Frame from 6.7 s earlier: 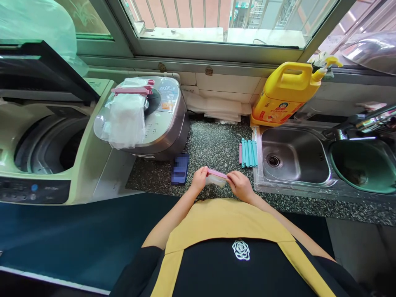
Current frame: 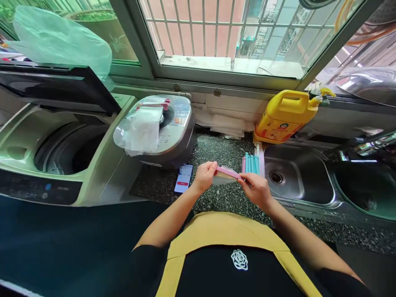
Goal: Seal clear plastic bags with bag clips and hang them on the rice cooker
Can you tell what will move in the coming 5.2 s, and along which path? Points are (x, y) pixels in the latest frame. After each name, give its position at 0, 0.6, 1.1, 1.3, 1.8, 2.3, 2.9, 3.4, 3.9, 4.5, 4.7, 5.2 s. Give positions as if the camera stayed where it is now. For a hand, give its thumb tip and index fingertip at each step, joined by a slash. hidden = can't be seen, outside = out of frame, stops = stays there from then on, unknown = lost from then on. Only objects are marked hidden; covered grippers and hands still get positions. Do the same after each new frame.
pink bag clip: (228, 172) (235, 179) (234, 174) (234, 172) (235, 170) (236, 172) (236, 172) (237, 172) (256, 177) (248, 173) (243, 167) (242, 170)
clear plastic bag: (225, 179) (231, 187) (231, 183) (231, 185) (230, 184) (230, 185) (231, 187) (232, 185) (231, 178) (231, 175) (235, 181) (234, 184)
left hand: (217, 161)/(213, 174) (225, 169)/(223, 178) (231, 175)/(230, 173) (232, 173)/(230, 173) (229, 168)/(231, 166) (233, 170)/(231, 167) (236, 173)/(234, 171) (231, 165)/(235, 168) (224, 158)/(228, 161) (230, 160)/(234, 162) (242, 170)/(239, 170) (243, 173)/(242, 171)
right hand: (238, 179)/(237, 177) (247, 187)/(245, 186) (245, 185)/(243, 184) (245, 185)/(242, 183) (245, 182)/(241, 179) (241, 181)/(241, 175) (241, 180)/(240, 180) (244, 180)/(243, 178) (263, 180)/(262, 177) (255, 180)/(254, 174) (250, 178)/(246, 170) (245, 174)/(244, 172)

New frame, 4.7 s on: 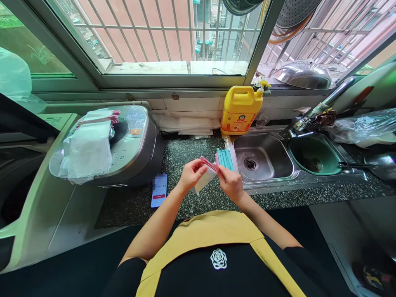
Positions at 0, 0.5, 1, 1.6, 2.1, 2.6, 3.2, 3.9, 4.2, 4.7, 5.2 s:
pink bag clip: (210, 164) (209, 167) (207, 167) (208, 174) (213, 164) (212, 161) (213, 165) stops
clear plastic bag: (204, 179) (203, 183) (201, 182) (203, 188) (202, 184) (179, 200) (195, 176) (195, 122) hidden hidden hidden
pink bag clip: (97, 120) (97, 120) (97, 120) (97, 120) (97, 120) (97, 120) (97, 120) (97, 120) (97, 120) (97, 120) (87, 103)
clear plastic bag: (89, 151) (89, 151) (89, 151) (89, 151) (89, 151) (89, 151) (89, 151) (89, 151) (89, 151) (89, 151) (78, 113)
left hand: (208, 167)/(207, 167) (209, 170)/(209, 168) (207, 165)/(204, 169) (210, 170)/(205, 175) (211, 170)/(212, 168) (176, 184)/(165, 181) (197, 171)/(197, 167) (184, 118)/(183, 116) (177, 99)/(172, 92) (57, 82)/(67, 84) (71, 100)/(80, 110)
right hand: (218, 172)/(214, 166) (213, 170)/(213, 168) (210, 171)/(211, 167) (212, 183)/(214, 185) (213, 173)/(216, 173) (205, 171)/(209, 170) (199, 165)/(204, 166) (205, 119)/(207, 117) (195, 111)/(195, 108) (116, 109)/(118, 111) (106, 106)/(111, 109)

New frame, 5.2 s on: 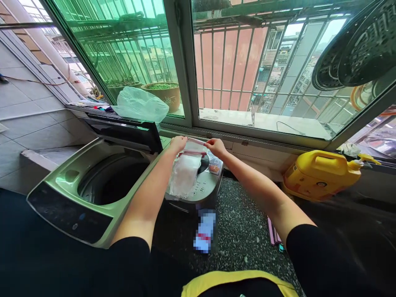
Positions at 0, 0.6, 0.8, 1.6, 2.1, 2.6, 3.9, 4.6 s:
pink bag clip: (196, 141) (261, 197) (281, 225) (271, 246) (271, 242) (273, 243) (286, 238) (286, 244)
clear plastic bag: (193, 149) (263, 210) (280, 239) (271, 264) (270, 261) (272, 260) (279, 263) (282, 266)
left hand: (187, 137)/(188, 143) (247, 189)/(246, 190) (268, 214)/(269, 216) (264, 231)/(261, 242) (267, 238)/(264, 239) (268, 237)/(265, 236) (272, 241)/(267, 231) (283, 241)/(279, 237)
right hand: (204, 144)/(205, 146) (276, 206)/(270, 197) (294, 236)/(291, 223) (283, 259)/(276, 251) (283, 254)/(278, 250) (284, 255)/(279, 250) (307, 250)/(304, 242) (292, 255)/(290, 244)

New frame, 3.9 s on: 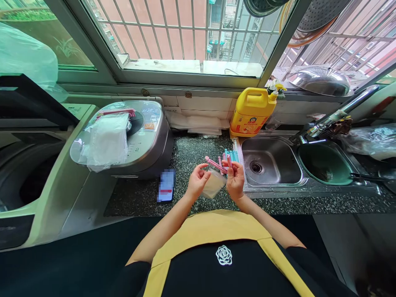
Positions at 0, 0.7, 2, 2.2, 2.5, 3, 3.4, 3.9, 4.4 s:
clear plastic bag: (213, 184) (211, 184) (210, 186) (209, 186) (211, 171) (209, 125) (205, 125) hidden hidden
left hand: (208, 171)/(207, 167) (212, 167)/(213, 167) (218, 175)/(222, 167) (215, 175)/(219, 167) (217, 160)/(218, 153) (197, 123)/(197, 125) (193, 116)/(192, 114) (181, 76)/(179, 74) (90, 109)/(95, 113)
right hand: (230, 168)/(229, 163) (222, 175)/(221, 168) (219, 169)/(221, 169) (221, 169)/(223, 170) (218, 166)/(217, 168) (219, 125)/(220, 127) (215, 120)/(216, 120) (179, 107)/(178, 107) (127, 112)/(132, 112)

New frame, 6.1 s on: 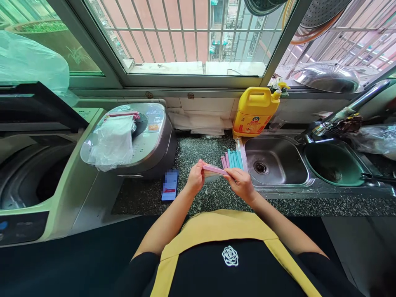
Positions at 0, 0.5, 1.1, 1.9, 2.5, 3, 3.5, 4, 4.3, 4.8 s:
pink bag clip: (214, 169) (213, 168) (191, 178) (199, 173) (219, 171) (216, 167) (215, 169) (215, 172) (220, 166) (222, 163)
clear plastic bag: (212, 175) (211, 182) (193, 186) (203, 186) (207, 183) (207, 187) (209, 182) (209, 181) (210, 183) (215, 187)
left hand: (201, 157)/(205, 167) (198, 157)/(204, 167) (183, 174)/(187, 179) (188, 166)/(196, 174) (194, 161)/(200, 170) (215, 173)/(214, 169) (210, 165)/(209, 168) (211, 164)/(209, 169) (218, 168)/(218, 168) (224, 174)/(227, 166)
right hand: (225, 175)/(221, 172) (224, 175)/(220, 170) (193, 180)/(192, 180) (203, 175)/(201, 173) (223, 173)/(220, 169) (223, 174)/(221, 169) (222, 176)/(220, 173) (221, 178)/(220, 177) (224, 174)/(226, 176) (225, 168)/(227, 168)

